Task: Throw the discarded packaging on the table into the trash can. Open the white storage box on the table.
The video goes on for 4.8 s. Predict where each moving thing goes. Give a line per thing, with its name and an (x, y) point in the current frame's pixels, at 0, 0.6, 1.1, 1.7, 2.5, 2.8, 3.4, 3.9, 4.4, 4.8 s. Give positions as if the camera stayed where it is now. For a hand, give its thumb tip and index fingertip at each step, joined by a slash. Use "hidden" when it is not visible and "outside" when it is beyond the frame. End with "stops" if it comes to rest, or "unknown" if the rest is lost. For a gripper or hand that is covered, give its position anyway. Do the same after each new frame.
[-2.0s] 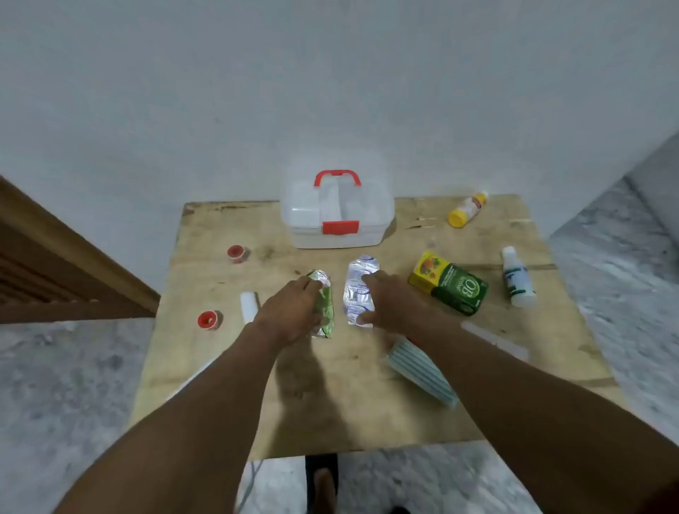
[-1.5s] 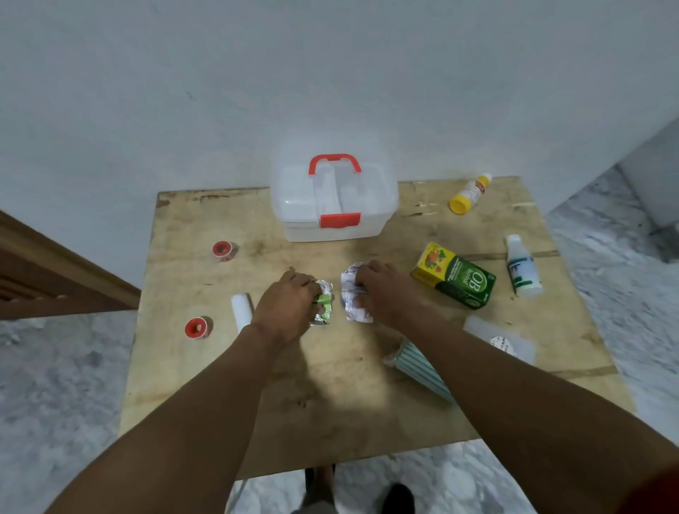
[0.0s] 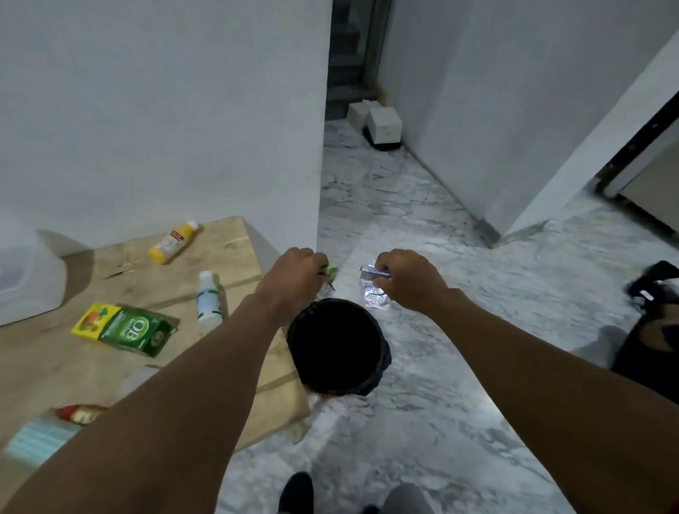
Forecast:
green foil wrapper: (328, 276) (350, 316) (332, 350) hidden hidden hidden hidden hidden hidden hidden
silver foil wrapper: (373, 286) (366, 322) (347, 359) (339, 368) (339, 368) hidden hidden hidden hidden hidden
white storage box with red latch and handle: (23, 273) (23, 273) (23, 273) (23, 273) (23, 273) (23, 273) (23, 273) (23, 273) (6, 284) outside
left hand: (320, 276)/(318, 271) (341, 318)/(341, 312) (324, 358)/(325, 351) (343, 307)/(333, 298) (109, 373)/(67, 344) outside outside outside outside outside
right hand: (378, 281)/(382, 274) (373, 302)/(374, 302) (351, 339)/(351, 339) (358, 307)/(355, 298) (183, 285)/(188, 248) outside outside outside outside outside

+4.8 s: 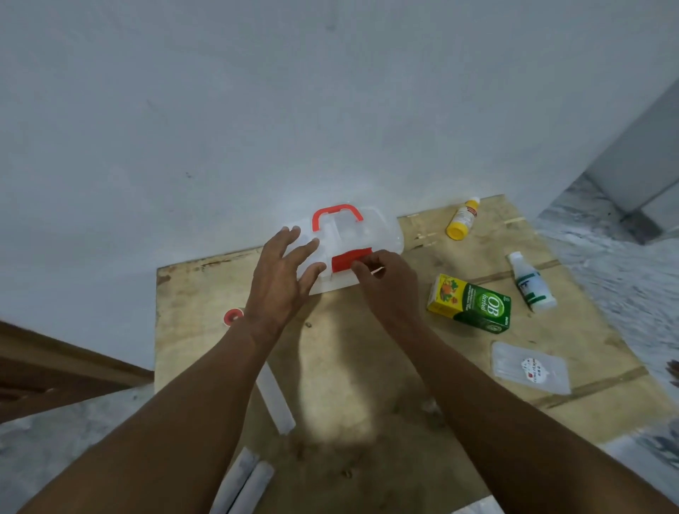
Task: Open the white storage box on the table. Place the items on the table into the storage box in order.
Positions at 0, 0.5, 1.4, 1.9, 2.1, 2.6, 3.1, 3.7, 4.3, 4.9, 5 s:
white storage box with red latch and handle: (344, 248) (335, 250) (347, 265) (343, 261) (344, 261) (350, 273) (347, 272) stops
green and yellow OB Herbal carton: (469, 303) (469, 303) (469, 303) (469, 303) (469, 303) (469, 303) (469, 303) (469, 303) (456, 288) (416, 230) (406, 240)
left hand: (320, 266)/(312, 248) (329, 272)/(291, 232) (329, 299)/(298, 259) (326, 302)/(295, 266) (335, 292)/(290, 256) (343, 305)/(300, 261) (339, 300)/(289, 255) (351, 316)/(308, 266) (349, 311)/(292, 264) (347, 312)/(288, 265) (346, 312)/(285, 267)
right hand: (355, 261)/(361, 262) (367, 264)/(370, 256) (359, 203)/(365, 195) (358, 169)/(354, 155) (351, 168)/(348, 149) (353, 170)/(350, 153) (353, 196)/(354, 132) (455, 302)/(462, 265) (483, 312)/(488, 280) (445, 258)/(445, 220) (438, 265)/(439, 221)

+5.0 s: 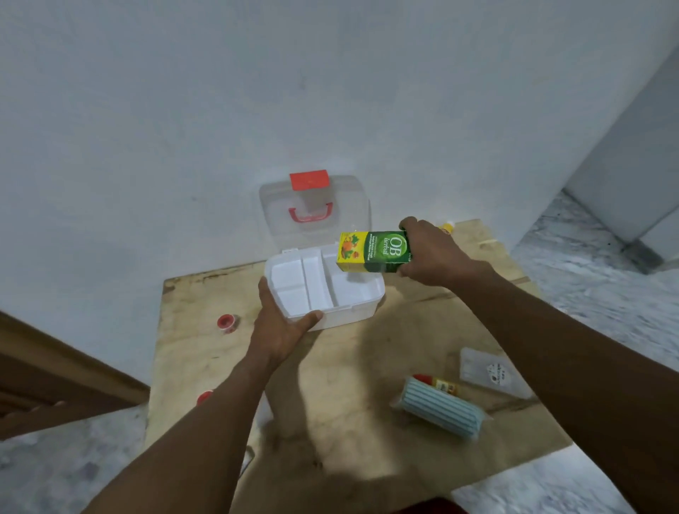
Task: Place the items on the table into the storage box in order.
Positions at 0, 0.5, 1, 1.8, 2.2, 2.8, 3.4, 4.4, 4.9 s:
green and yellow OB Herbal carton: (375, 250) (343, 271) (333, 280) stops
pack of light blue face masks: (441, 407) (441, 407) (441, 407) (441, 407) (441, 407) (441, 407) (436, 403) (371, 264) (350, 281)
left hand: (321, 312)/(270, 273) (322, 312)/(281, 270) (324, 306)/(280, 267) (323, 308)/(284, 267) (323, 313)/(282, 270) (320, 313)/(276, 272) (319, 313)/(278, 274) (323, 312)/(281, 270) (323, 310)/(284, 266)
right hand: (402, 271)/(402, 234) (367, 278)/(365, 246) (333, 293)/(335, 270) (335, 292)/(340, 256) (386, 285)/(387, 269) (480, 381)/(476, 354) (450, 423)/(449, 389) (385, 270)/(384, 250) (365, 275)/(363, 262)

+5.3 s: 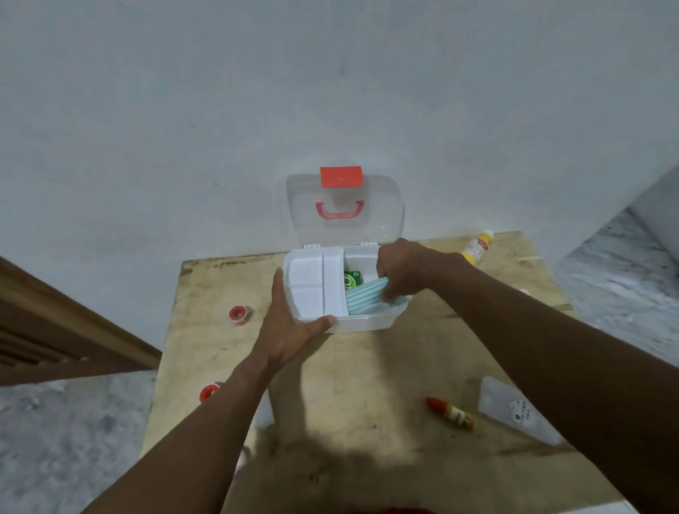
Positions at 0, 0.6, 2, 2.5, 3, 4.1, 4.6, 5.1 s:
pack of light blue face masks: (369, 296) (364, 290) hidden (357, 302) stops
clear flat plastic case with sticker: (518, 410) (518, 410) hidden hidden (513, 407) (398, 274) (362, 270) (353, 271)
right hand: (384, 299)/(391, 278) (373, 277)/(376, 261) (355, 299)/(355, 298) (418, 321)/(415, 308) (510, 433)/(519, 388) (415, 294)/(426, 261) (370, 290)/(381, 256) (344, 288)/(350, 263)

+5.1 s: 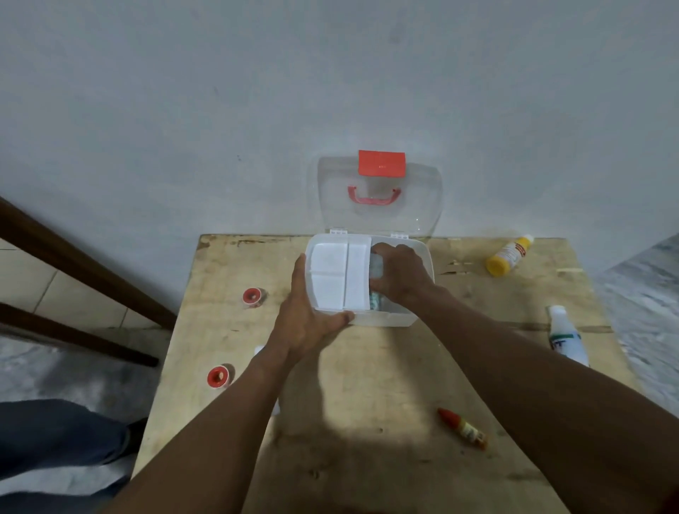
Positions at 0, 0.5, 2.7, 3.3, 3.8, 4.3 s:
yellow bottle with white cap: (509, 256) (509, 256) (500, 265) (497, 250) (426, 256) (407, 250)
left hand: (359, 311)/(321, 255) (356, 312)/(317, 257) (366, 311)/(334, 253) (360, 318)/(325, 256) (350, 322)/(313, 256) (357, 317)/(319, 255)
right hand: (364, 283)/(373, 256) (359, 280)/(370, 255) (505, 248)/(529, 234) (493, 254)/(518, 226) (415, 266)/(444, 232) (398, 259)/(415, 232)

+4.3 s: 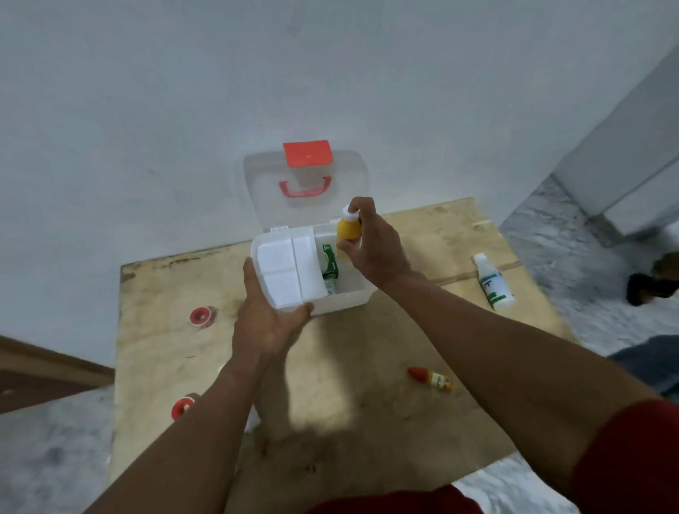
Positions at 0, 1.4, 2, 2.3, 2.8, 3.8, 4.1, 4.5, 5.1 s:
yellow bottle with white cap: (348, 232) (346, 247) stops
white bottle with green label: (493, 283) (493, 283) (493, 283) (493, 283) (495, 285) (410, 239) (382, 246) (370, 258) (360, 258)
left hand: (318, 305)/(265, 255) (317, 303)/(257, 253) (314, 303)/(258, 262) (326, 302)/(263, 262) (324, 298)/(275, 262) (325, 299)/(265, 261) (325, 302)/(264, 262) (325, 299)/(264, 263) (330, 295)/(277, 259)
right hand: (342, 242)/(353, 213) (354, 252)/(356, 230) (412, 280)/(423, 260) (456, 279)/(466, 264) (494, 276)/(487, 257) (400, 239)/(412, 197) (370, 252)/(390, 210) (360, 269)/(371, 236) (371, 265)/(364, 245)

